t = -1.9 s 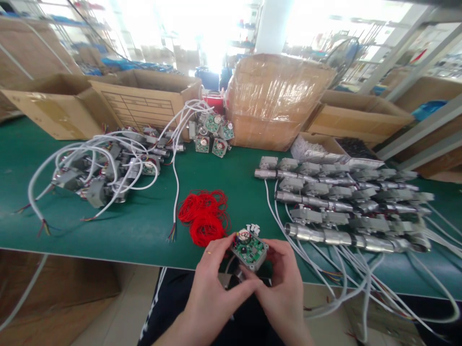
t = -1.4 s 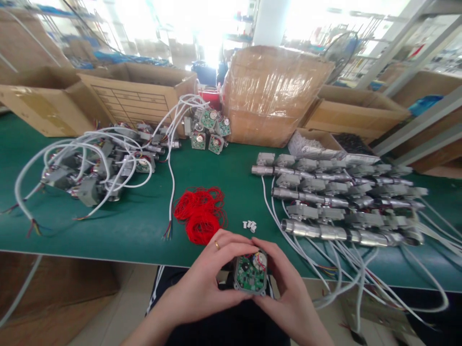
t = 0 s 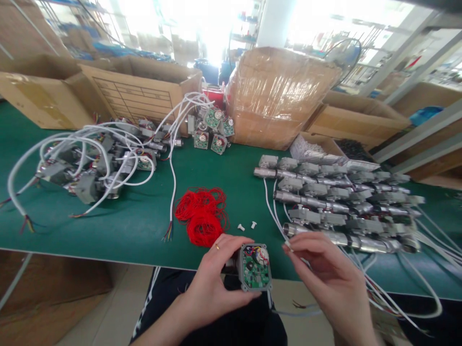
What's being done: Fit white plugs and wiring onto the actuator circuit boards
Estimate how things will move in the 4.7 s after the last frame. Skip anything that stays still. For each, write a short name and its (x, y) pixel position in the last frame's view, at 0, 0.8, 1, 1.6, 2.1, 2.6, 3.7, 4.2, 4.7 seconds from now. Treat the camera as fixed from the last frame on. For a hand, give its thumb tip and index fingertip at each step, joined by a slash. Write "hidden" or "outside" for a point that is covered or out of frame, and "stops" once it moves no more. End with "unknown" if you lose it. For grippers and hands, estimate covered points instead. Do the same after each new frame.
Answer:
grey valve actuator with open circuit board: (254, 267) (278, 268) (281, 273) (284, 275) (286, 272) (287, 275) (277, 272) (277, 268) (270, 272)
small white plastic plug: (287, 244) (308, 281) (294, 273) hidden hidden hidden (286, 269) (285, 262) (280, 272)
left hand: (255, 289)/(256, 248) (270, 271)/(279, 245) (274, 273)/(282, 249) (272, 280)/(285, 251) (271, 279)/(288, 248) (273, 278)/(289, 250) (273, 278)/(281, 246) (273, 273)/(280, 242) (267, 280)/(272, 245)
right hand: (288, 252)/(287, 254) (309, 282)/(306, 277) (296, 274)/(297, 273) (294, 275)/(291, 270) (295, 274)/(295, 268) (295, 275)/(294, 274) (286, 271)/(283, 272) (284, 266)/(282, 271) (299, 269)/(290, 258)

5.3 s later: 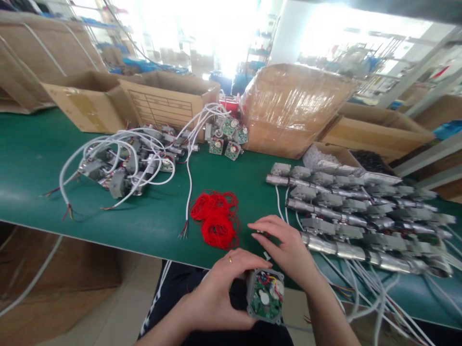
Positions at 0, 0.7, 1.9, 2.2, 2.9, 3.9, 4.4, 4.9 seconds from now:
grey valve actuator with open circuit board: (266, 295) (264, 295) (266, 270) stops
small white plastic plug: (264, 298) (264, 297) (266, 270) stops
thin red rubber sealing ring: hidden (227, 233) (278, 271) (266, 263) (271, 257) (277, 263) (275, 265) (281, 261)
left hand: (256, 314)/(270, 271) (257, 321)/(269, 271) (259, 292)/(266, 247) (263, 281)/(265, 249) (264, 248)/(271, 248) (261, 246)/(268, 249) stops
right hand: (255, 233)/(248, 229) (231, 223)/(230, 232) (282, 278)/(290, 296) (272, 255)/(275, 266) (290, 242)/(284, 245) (291, 257)/(288, 266) (284, 259)/(277, 270) (294, 252)/(294, 259)

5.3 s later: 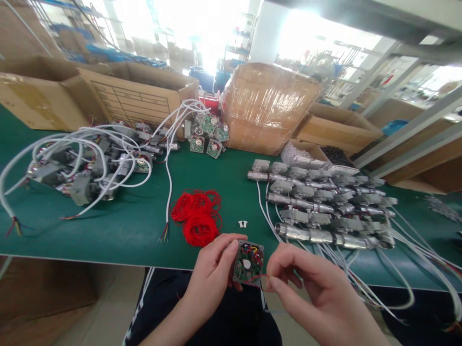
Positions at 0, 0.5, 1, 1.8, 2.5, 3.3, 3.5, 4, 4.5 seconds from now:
grey valve actuator with open circuit board: (248, 263) (248, 265) (249, 265) (249, 267) (250, 263) (249, 261) (249, 262) (249, 259) (250, 253)
small white plastic plug: (247, 264) (246, 266) (247, 266) (247, 267) (247, 264) (247, 262) (246, 263) (247, 259) (248, 251)
thin red rubber sealing ring: (253, 270) (250, 264) (249, 261) (248, 262) (250, 261) (249, 261) (249, 262) (249, 259) (250, 253)
left hand: (238, 240)/(248, 243) (237, 241)/(249, 244) (241, 240)/(252, 244) (242, 243)/(251, 248) (244, 243)/(250, 243) (244, 272)/(246, 236) (245, 279)/(246, 237) (243, 277)/(243, 235) (246, 271)/(245, 240)
right hand: (271, 275)/(272, 291) (260, 249)/(259, 260) (255, 242)/(259, 252) (246, 240)/(247, 248) (262, 252)/(261, 251) (255, 278)/(254, 254) (251, 282)/(252, 254) (255, 278)/(251, 245) (267, 264)/(255, 243)

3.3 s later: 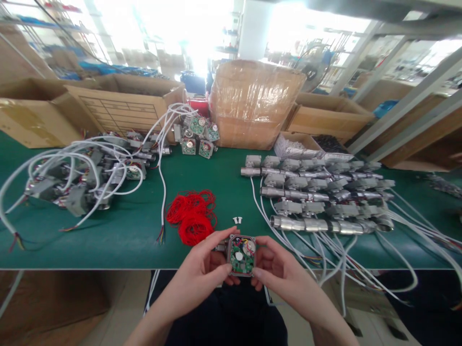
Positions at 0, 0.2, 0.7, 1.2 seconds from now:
small white plastic plug: (240, 257) (239, 258) (239, 254) (241, 246)
right hand: (247, 272)/(248, 249) (244, 276)/(245, 249) (248, 272)/(245, 240) (258, 257)/(248, 238)

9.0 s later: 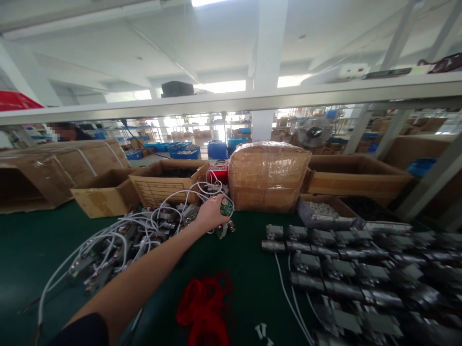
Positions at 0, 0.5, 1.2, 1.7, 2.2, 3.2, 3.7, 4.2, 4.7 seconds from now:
grey valve actuator with open circuit board: (226, 207) (230, 252) outside outside outside outside outside outside outside

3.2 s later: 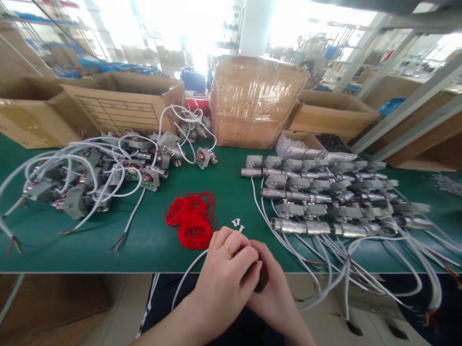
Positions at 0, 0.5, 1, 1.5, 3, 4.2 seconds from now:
grey valve actuator with open circuit board: (254, 270) (243, 268) (237, 271) (239, 268) (248, 259) (251, 258)
small white plastic plug: (241, 229) (241, 229) (241, 229) (239, 230) (257, 259) (265, 256)
left hand: (253, 253)/(253, 270) (242, 272)/(251, 273) (246, 299)/(242, 258) (241, 290)/(233, 243) (245, 263)/(247, 237) (243, 265)/(249, 235)
right hand: (237, 277)/(236, 251) (235, 283)/(239, 248) (233, 285)/(238, 249) (250, 235)/(239, 232) (259, 260)/(259, 258) (266, 258)/(269, 257)

